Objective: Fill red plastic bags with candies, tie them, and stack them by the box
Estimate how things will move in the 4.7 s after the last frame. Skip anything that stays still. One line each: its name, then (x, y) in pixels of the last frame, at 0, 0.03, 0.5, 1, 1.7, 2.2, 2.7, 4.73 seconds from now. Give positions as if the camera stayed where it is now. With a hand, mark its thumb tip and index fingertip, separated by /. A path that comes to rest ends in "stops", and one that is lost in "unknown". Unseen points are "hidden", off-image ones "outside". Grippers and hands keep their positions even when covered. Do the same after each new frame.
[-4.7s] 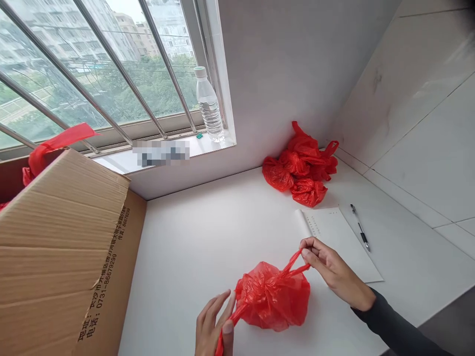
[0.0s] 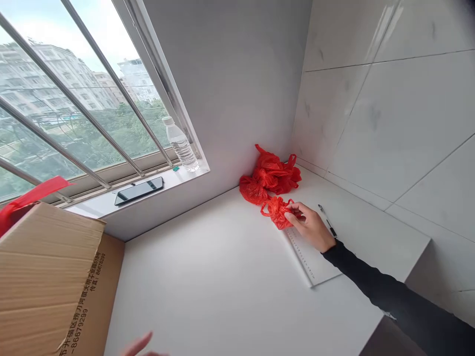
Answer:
red plastic bag of candies: (279, 212) (278, 217) (290, 337) (292, 340) (289, 345) (282, 345) (282, 346) outside
right hand: (286, 213)/(286, 212) (287, 218)/(286, 217) (295, 310)/(288, 310) (295, 330)/(282, 304) (299, 309)/(295, 307) (306, 299)/(302, 297) (320, 298)/(322, 309) unknown

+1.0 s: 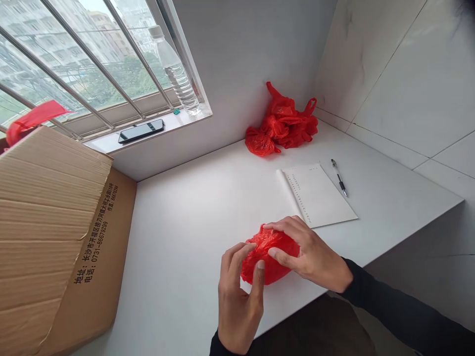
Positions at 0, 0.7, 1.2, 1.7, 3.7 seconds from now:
red plastic bag of candies: (269, 256) (265, 258) (257, 254) (256, 253) (245, 273)
left hand: (259, 263)/(257, 247) (242, 260)/(243, 258) (217, 257)/(216, 253) (216, 259)/(205, 264) (201, 271)/(205, 266)
right hand: (273, 250)/(265, 231) (280, 233)/(277, 233) (287, 222)/(284, 223) (303, 221)/(303, 232) unknown

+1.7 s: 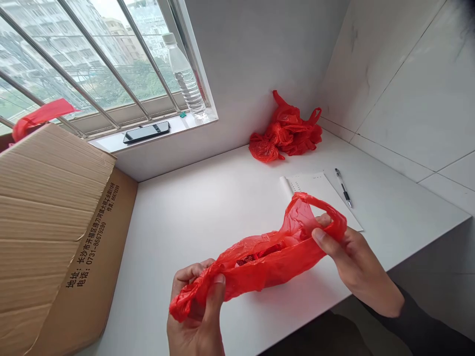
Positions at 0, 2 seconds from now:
red plastic bag of candies: (261, 264) (250, 285)
left hand: (220, 268)/(207, 273) (204, 281)/(208, 275)

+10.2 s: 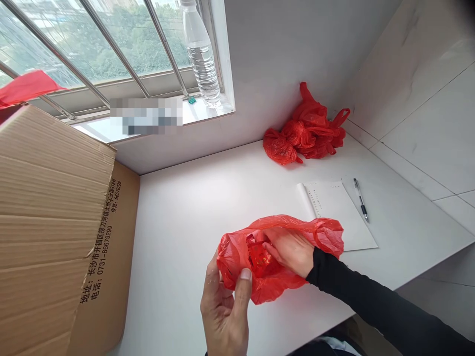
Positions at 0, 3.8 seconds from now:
right hand: (267, 244)/(264, 243) (282, 252)/(270, 242)

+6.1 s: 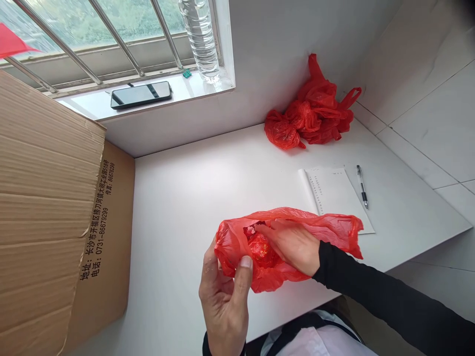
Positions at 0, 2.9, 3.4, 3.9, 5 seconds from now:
red plastic bag of candies: (273, 251) (275, 256) (271, 251) (305, 283) (332, 328)
left hand: (246, 257)/(239, 243) (245, 260)/(239, 246) (219, 253)/(224, 247) (189, 263)/(219, 228) (307, 279)/(287, 314)

